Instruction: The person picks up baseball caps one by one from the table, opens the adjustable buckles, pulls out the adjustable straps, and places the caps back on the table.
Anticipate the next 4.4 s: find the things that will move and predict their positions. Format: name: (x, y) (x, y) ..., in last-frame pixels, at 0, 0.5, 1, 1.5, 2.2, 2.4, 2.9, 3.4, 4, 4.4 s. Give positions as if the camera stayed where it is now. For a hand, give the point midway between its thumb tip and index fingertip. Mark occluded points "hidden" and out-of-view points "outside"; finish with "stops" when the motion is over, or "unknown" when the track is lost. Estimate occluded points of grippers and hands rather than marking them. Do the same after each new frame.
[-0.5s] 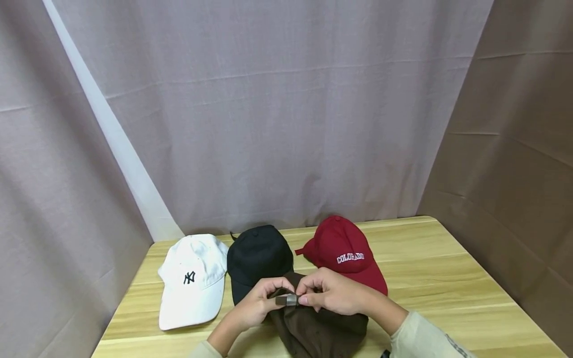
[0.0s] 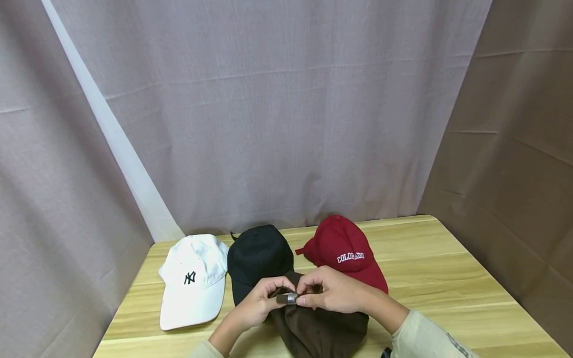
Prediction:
right hand: (308, 302) (308, 301) (309, 301) (310, 300) (308, 304) (308, 303) (309, 302) (310, 301) (311, 301) (324, 275)

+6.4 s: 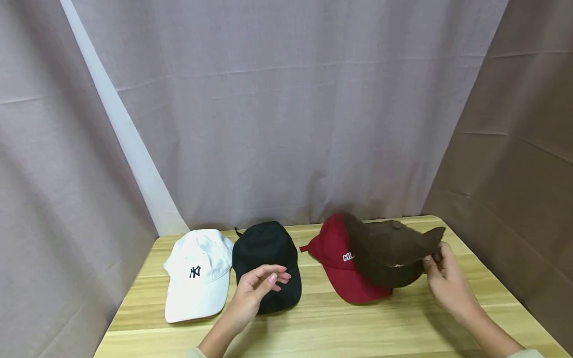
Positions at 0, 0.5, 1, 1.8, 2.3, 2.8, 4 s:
brown Colorado baseball cap: (390, 250) (403, 251) (413, 253) (406, 250) (404, 248) (403, 246) (406, 242)
left hand: (291, 272) (289, 275) (288, 277) (284, 285) stops

